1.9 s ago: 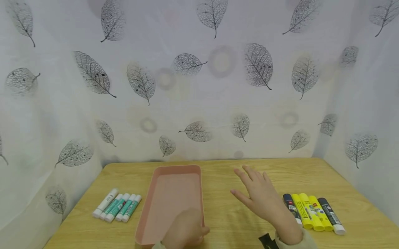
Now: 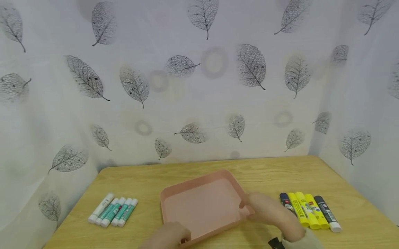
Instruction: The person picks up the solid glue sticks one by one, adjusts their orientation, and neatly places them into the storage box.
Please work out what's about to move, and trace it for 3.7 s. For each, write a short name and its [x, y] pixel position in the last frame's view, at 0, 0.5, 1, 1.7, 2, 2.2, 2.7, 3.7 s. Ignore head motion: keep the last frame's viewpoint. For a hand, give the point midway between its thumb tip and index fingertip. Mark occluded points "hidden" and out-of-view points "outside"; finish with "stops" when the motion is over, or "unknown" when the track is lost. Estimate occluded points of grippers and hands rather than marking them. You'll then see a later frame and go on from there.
pink plastic storage tray: [204, 206] [207, 209] [210, 212] [209, 210] [209, 206] stops
left hand: outside [183, 248] outside [187, 243] [189, 235] [189, 237] [191, 227] [189, 221]
right hand: [244, 215] [252, 229] [257, 235] [255, 233] [252, 228] [251, 226] [252, 226] [255, 205]

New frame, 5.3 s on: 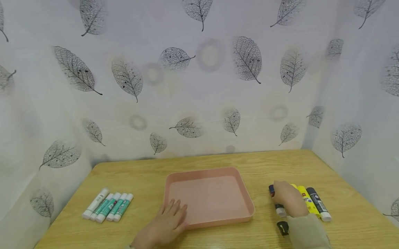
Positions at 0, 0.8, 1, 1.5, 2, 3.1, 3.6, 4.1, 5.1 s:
navy blue glue stick: [277, 201] [273, 200] [273, 200] [270, 195] [261, 188] [237, 196] [238, 200] [238, 201] [240, 198]
right hand: [276, 197] [272, 201] [272, 201] [270, 196] [263, 190] [235, 197] [236, 201] [237, 200] [239, 198]

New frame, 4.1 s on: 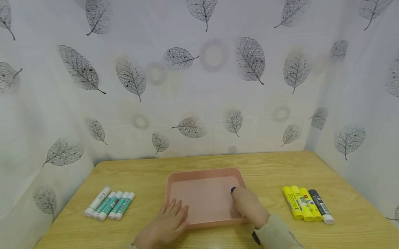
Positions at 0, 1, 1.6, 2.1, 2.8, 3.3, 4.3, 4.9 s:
yellow glue stick: [292, 203] [292, 203] [292, 203] [292, 203] [292, 203] [292, 203] [286, 203] [283, 200]
yellow glue stick with white label: [302, 203] [302, 203] [302, 203] [302, 203] hidden hidden [296, 202] [294, 201]
right hand: [238, 201] [241, 199] [241, 194] [259, 187] [282, 194] [288, 197] [284, 200] [280, 198]

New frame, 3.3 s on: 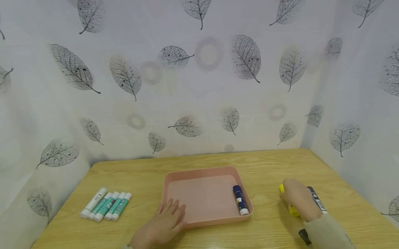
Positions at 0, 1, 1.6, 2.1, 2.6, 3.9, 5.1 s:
yellow glue stick: [289, 201] [282, 200] [279, 198] [269, 192] [256, 188] [232, 196] [229, 201]
yellow glue stick with white label: hidden [292, 200] [289, 198] [270, 197] [251, 196] stops
right hand: [285, 195] [281, 198] [277, 196] [268, 192] [254, 188] [228, 195] [229, 198]

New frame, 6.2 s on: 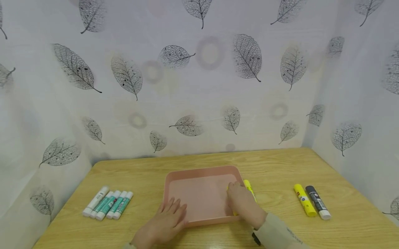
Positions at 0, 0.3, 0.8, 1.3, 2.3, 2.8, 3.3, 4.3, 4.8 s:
yellow glue stick with white label: [251, 194] [251, 194] [251, 194] [252, 196] [260, 193] [256, 181] [240, 180] [219, 193] [220, 198]
right hand: [232, 196] [234, 195] [244, 190] [251, 191] [256, 194] [254, 181] [238, 181] [219, 194] [217, 197]

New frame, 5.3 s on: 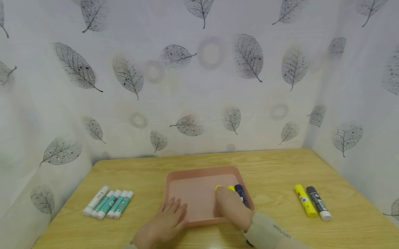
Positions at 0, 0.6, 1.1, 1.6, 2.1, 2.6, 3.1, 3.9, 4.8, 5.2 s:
yellow glue stick: [305, 201] [305, 201] [305, 201] [305, 201] [305, 201] [304, 201] [302, 201] [296, 194] [269, 183] [250, 185]
right hand: [221, 200] [221, 199] [224, 198] [239, 188] [278, 189] [300, 196] [301, 198] [292, 190] [265, 184] [247, 185]

